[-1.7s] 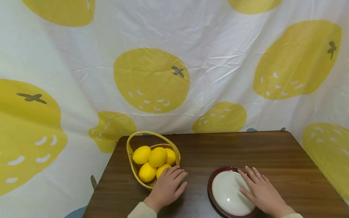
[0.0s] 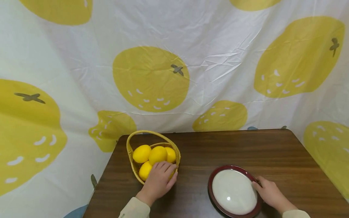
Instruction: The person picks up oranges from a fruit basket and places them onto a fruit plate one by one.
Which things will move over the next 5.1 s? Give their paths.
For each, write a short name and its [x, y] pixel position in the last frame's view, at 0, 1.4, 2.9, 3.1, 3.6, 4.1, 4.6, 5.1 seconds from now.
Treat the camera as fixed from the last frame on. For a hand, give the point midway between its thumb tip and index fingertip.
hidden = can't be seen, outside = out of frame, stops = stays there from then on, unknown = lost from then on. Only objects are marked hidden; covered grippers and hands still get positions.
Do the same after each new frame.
left hand: [175, 165] [162, 153] stops

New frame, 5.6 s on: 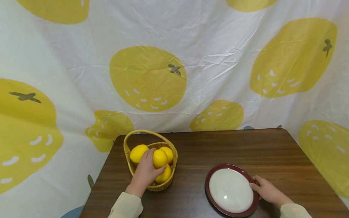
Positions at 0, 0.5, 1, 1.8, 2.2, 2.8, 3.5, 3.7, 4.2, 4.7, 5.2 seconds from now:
yellow citrus fruit: [159, 159] [161, 161] [166, 163] [174, 167] [178, 167] [182, 168] [192, 170] [196, 169] [203, 171] [209, 171] [214, 171]
left hand: [159, 154] [161, 156] [166, 158] [174, 161] [177, 162] [181, 163] [191, 164] [193, 164] [199, 165] [206, 166] [210, 165]

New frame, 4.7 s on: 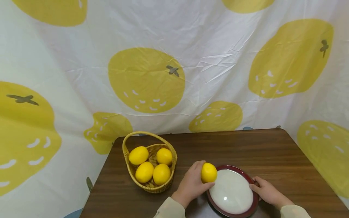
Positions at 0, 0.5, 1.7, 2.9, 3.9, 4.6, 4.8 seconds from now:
yellow citrus fruit: [208, 173] [213, 172] [217, 175] [220, 172] [224, 170] stops
left hand: [205, 167] [210, 166] [213, 169] [216, 167] stops

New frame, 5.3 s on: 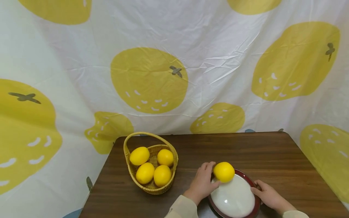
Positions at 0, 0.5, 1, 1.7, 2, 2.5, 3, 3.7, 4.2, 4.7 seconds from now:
left hand: [212, 168] [211, 168] [204, 171] [196, 172] [193, 171] [185, 172] [174, 167] [167, 164] [164, 162] [159, 159]

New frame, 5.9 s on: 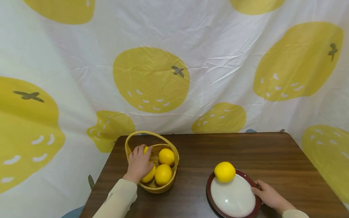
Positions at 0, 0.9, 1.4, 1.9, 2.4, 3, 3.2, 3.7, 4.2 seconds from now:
yellow citrus fruit: [141, 154] [141, 154] [141, 154] [141, 154] [143, 153] [148, 154] [150, 155] [151, 157] [154, 162]

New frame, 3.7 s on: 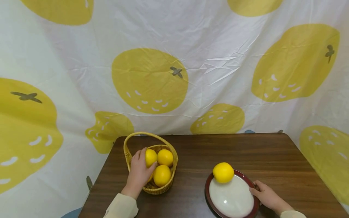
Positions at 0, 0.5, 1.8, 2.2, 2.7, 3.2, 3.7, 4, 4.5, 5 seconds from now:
yellow citrus fruit: [149, 158] [153, 162] [166, 170] [171, 171] [178, 171] [187, 175] [196, 178] [198, 178] [204, 180] [208, 181]
left hand: [151, 152] [155, 156] [167, 163] [172, 164] [178, 165] [187, 169] [196, 172] [198, 172] [203, 174] [206, 175]

